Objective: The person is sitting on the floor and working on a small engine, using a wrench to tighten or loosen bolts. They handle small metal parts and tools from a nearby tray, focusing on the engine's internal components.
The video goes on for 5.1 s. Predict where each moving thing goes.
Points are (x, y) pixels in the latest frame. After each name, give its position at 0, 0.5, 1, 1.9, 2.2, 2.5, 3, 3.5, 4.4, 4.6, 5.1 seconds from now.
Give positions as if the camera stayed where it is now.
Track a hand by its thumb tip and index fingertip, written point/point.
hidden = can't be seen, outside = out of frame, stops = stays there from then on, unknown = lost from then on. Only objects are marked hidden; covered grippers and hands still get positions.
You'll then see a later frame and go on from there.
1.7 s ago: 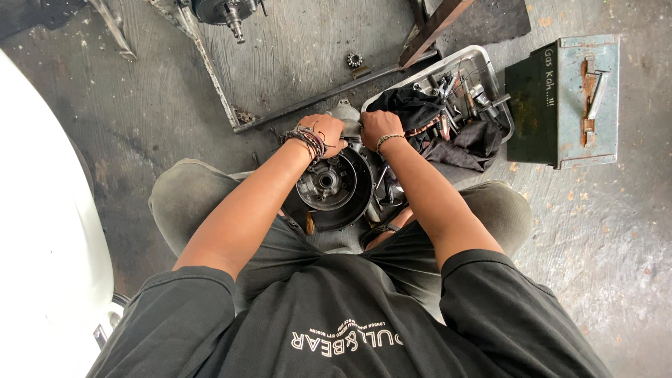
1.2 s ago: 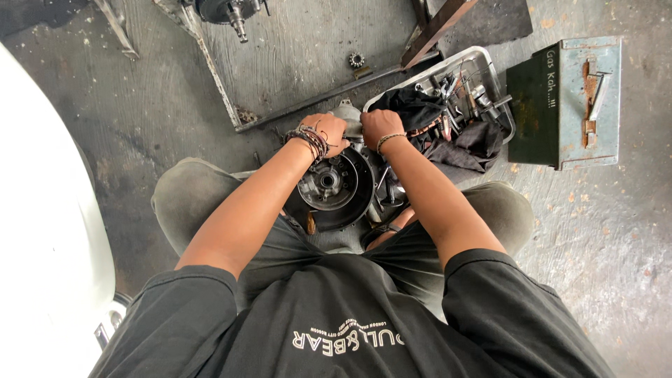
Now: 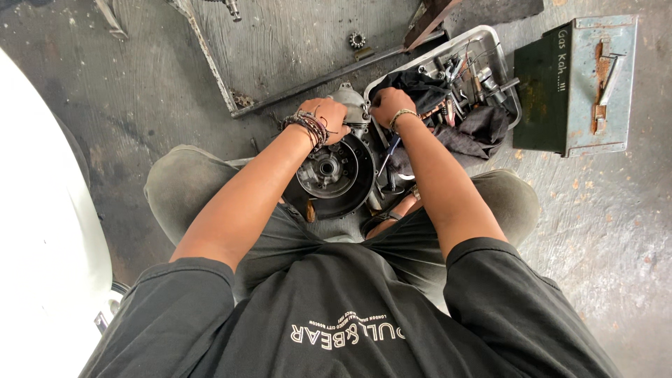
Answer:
left hand: (347, 129)/(335, 127) (347, 126)/(336, 122) (345, 122)/(333, 123) (346, 121)/(334, 121) (343, 98)/(334, 91) (342, 102)/(332, 95) (342, 103)/(328, 103) (343, 105)/(334, 98) (342, 106)/(331, 100) (344, 106)/(332, 101) (342, 104)/(329, 109)

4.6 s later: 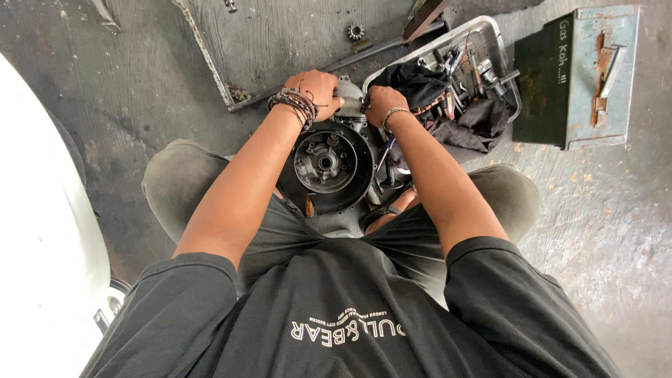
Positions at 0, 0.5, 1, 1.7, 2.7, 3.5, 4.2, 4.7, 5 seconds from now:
left hand: (342, 99)/(330, 95) (340, 97)/(326, 102) (341, 102)/(331, 101) (340, 98)/(329, 99) (340, 97)/(329, 101) (341, 94)/(333, 94) (355, 68)/(355, 68) (361, 85)/(364, 76) (370, 87)/(363, 76)
right hand: (371, 110)/(373, 103) (368, 108)/(374, 108) (365, 107)/(373, 108) (367, 109)/(372, 107) (366, 112)/(374, 113) (368, 93)/(368, 94) (396, 42)/(367, 65) (417, 35)/(363, 51) (417, 36)/(365, 49)

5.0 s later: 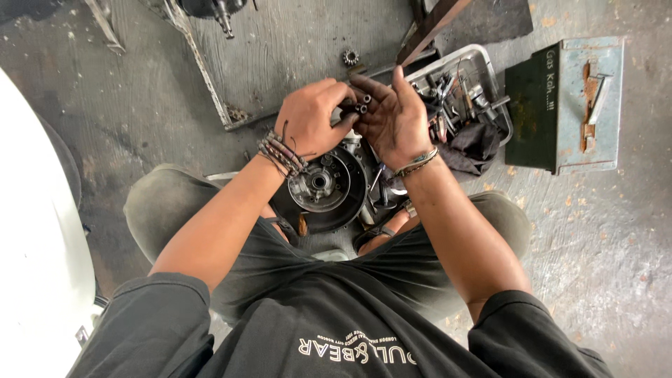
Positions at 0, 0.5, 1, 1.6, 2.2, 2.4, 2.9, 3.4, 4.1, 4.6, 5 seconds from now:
small metal nuts and washers: (364, 104) (364, 103) (367, 100) (402, 91) (416, 94) (415, 94) (412, 95) stops
small dark metal fastener: (350, 106) (348, 101) (338, 90) (323, 121) (325, 124) stops
left hand: (355, 114)/(349, 105) (354, 108)/(351, 103) (348, 105)/(348, 97) (324, 125)/(321, 125) (328, 130)/(326, 128) (327, 131)/(327, 129) (326, 131)/(328, 129) (330, 129)/(322, 133) stops
right hand: (399, 69)/(352, 78) (398, 75)/(353, 80) (397, 72)/(358, 78) (428, 68)/(394, 66) (441, 75)/(406, 69) (436, 77)/(409, 76) (429, 78)/(405, 80) (425, 80)/(405, 84) stops

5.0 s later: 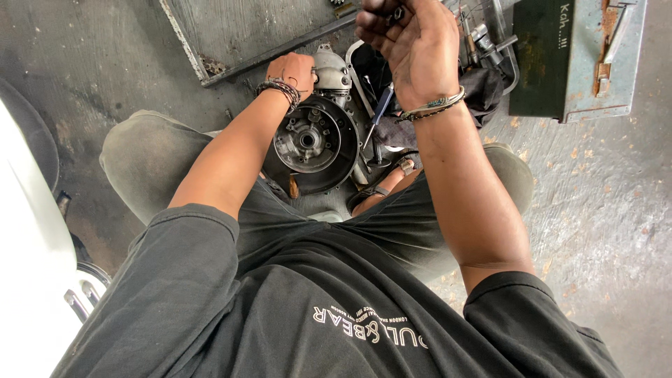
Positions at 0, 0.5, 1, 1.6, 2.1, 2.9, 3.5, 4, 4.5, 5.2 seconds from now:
left hand: (312, 73)/(302, 82) (312, 74)/(303, 76) (310, 79)/(303, 81) (317, 80)/(310, 72) (308, 77)/(305, 84) (311, 79)/(310, 73) (313, 80)/(305, 78) (308, 75)/(314, 69) (314, 79)/(302, 82) (311, 77)/(308, 80)
right hand: outside outside/(381, 1) outside/(378, 1) outside outside outside outside outside outside outside

